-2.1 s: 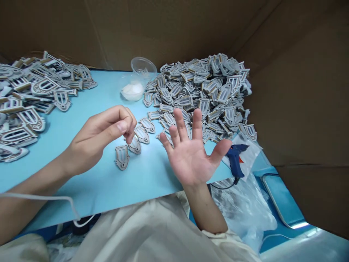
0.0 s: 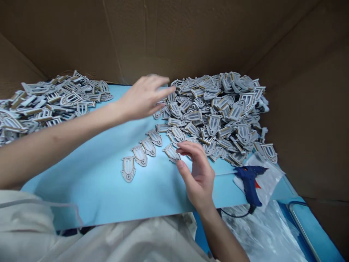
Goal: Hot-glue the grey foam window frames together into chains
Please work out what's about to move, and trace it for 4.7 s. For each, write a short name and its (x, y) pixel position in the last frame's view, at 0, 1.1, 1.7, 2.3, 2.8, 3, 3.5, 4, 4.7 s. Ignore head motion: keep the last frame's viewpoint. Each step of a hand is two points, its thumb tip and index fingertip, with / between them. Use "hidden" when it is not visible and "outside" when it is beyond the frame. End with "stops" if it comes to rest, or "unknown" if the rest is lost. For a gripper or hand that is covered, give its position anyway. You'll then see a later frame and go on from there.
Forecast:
left hand: (160, 105)/(172, 90) (138, 186)/(154, 174) (139, 192)/(154, 180) (136, 198)/(152, 186) (124, 227)/(150, 203) (134, 223)/(153, 199) (139, 199)/(145, 200) (140, 201)/(143, 204) (143, 185)/(146, 185)
right hand: (176, 159)/(177, 146) (152, 175)/(145, 178) (154, 181)/(146, 182) (180, 174)/(174, 186) (161, 167)/(156, 172) (167, 162)/(164, 171) (174, 182)/(175, 190) (155, 181)/(152, 184) outside

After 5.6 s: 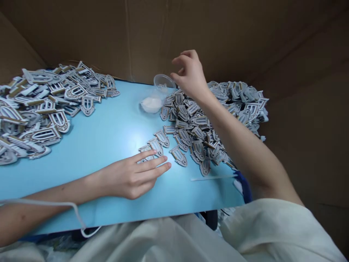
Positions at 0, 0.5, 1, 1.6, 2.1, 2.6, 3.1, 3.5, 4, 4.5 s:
left hand: (155, 177)/(160, 176) (158, 198)/(168, 188) (144, 157)/(153, 140) (162, 182)/(165, 179) (151, 153)/(148, 161) (148, 150)/(149, 155) (150, 154)/(149, 140) (153, 163)/(152, 145) (150, 168)/(156, 150) (142, 158)/(159, 149)
right hand: (169, 73)/(168, 70) (185, 179)/(179, 180) (179, 178)/(173, 174) (165, 175)/(160, 181) (183, 152)/(165, 163) (194, 154)/(176, 154) (185, 144)/(178, 145) (164, 149)/(161, 148) (154, 154)/(154, 152) (158, 150)/(157, 149)

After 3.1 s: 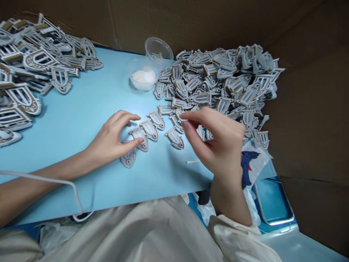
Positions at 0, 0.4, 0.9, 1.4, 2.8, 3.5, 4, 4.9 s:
grey foam arched window frame: (128, 156) (128, 156) (128, 156) (128, 156) (128, 156) (128, 156) (124, 150) (123, 158)
left hand: (143, 137)/(141, 122) (146, 147)/(144, 127) (139, 153)/(148, 132) (127, 141)/(151, 130) (112, 144)/(140, 148) (128, 144)/(128, 129) (127, 160)/(126, 141) (133, 173)/(133, 143)
right hand: (183, 123)/(175, 125) (159, 131)/(156, 130) (146, 137)/(146, 134) (150, 131)/(149, 130) (179, 17)/(176, 43) (163, 58)/(159, 54) (148, 140)/(147, 145) (144, 137)/(137, 142)

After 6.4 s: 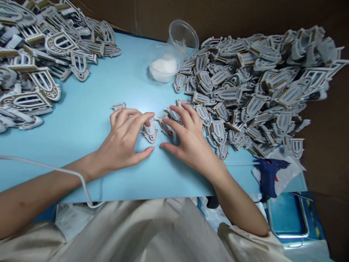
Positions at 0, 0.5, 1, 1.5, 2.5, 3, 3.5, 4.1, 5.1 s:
grey foam arched window frame: (150, 130) (149, 134) (153, 145) (153, 150) (152, 152) (149, 147) (148, 153) (147, 148) (150, 152)
left hand: (152, 142)/(156, 113) (149, 144)/(152, 117) (152, 162)/(154, 128) (152, 167)/(152, 128) (153, 172)/(151, 127) (152, 168)/(147, 124) (154, 176)/(145, 137) (152, 164)/(146, 130) (152, 171)/(149, 134)
right hand: (162, 142)/(159, 122) (168, 130)/(169, 134) (158, 140)/(163, 139) (167, 141)/(164, 142) (174, 151)/(173, 159) unknown

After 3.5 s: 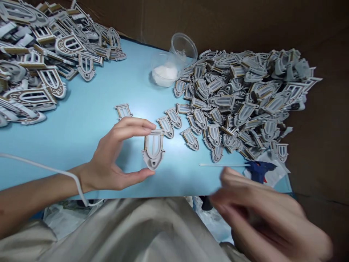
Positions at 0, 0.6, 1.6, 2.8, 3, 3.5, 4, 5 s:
left hand: (156, 172)/(154, 133) (154, 162)/(153, 128) (154, 168)/(156, 132) (152, 170)/(156, 136) (154, 172)/(157, 135) (154, 173)/(158, 139) stops

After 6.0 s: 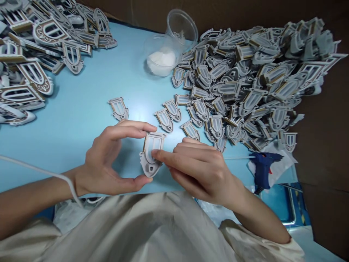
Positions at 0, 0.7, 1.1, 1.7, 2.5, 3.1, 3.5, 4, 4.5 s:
grey foam arched window frame: (152, 154) (151, 152) (118, 103) (116, 107) (114, 112) stops
grey foam arched window frame: (164, 120) (164, 120) (164, 120) (153, 130) (150, 136) (154, 149) (156, 150) (163, 156) (165, 155)
left hand: (154, 176)/(149, 137) (153, 173)/(150, 135) (125, 113)/(114, 84) (146, 137)/(139, 106) (150, 151)/(149, 124) (151, 174)/(158, 136) (153, 169)/(161, 135) (151, 179)/(168, 139) (149, 179)/(169, 133)
right hand: (170, 164)/(150, 158) (235, 238)/(237, 246) (175, 156)/(189, 164) (151, 141)/(163, 137) (154, 146)/(160, 153) (161, 137)/(158, 136) (158, 138)/(157, 145) (167, 143)/(166, 153) (281, 87)/(267, 131)

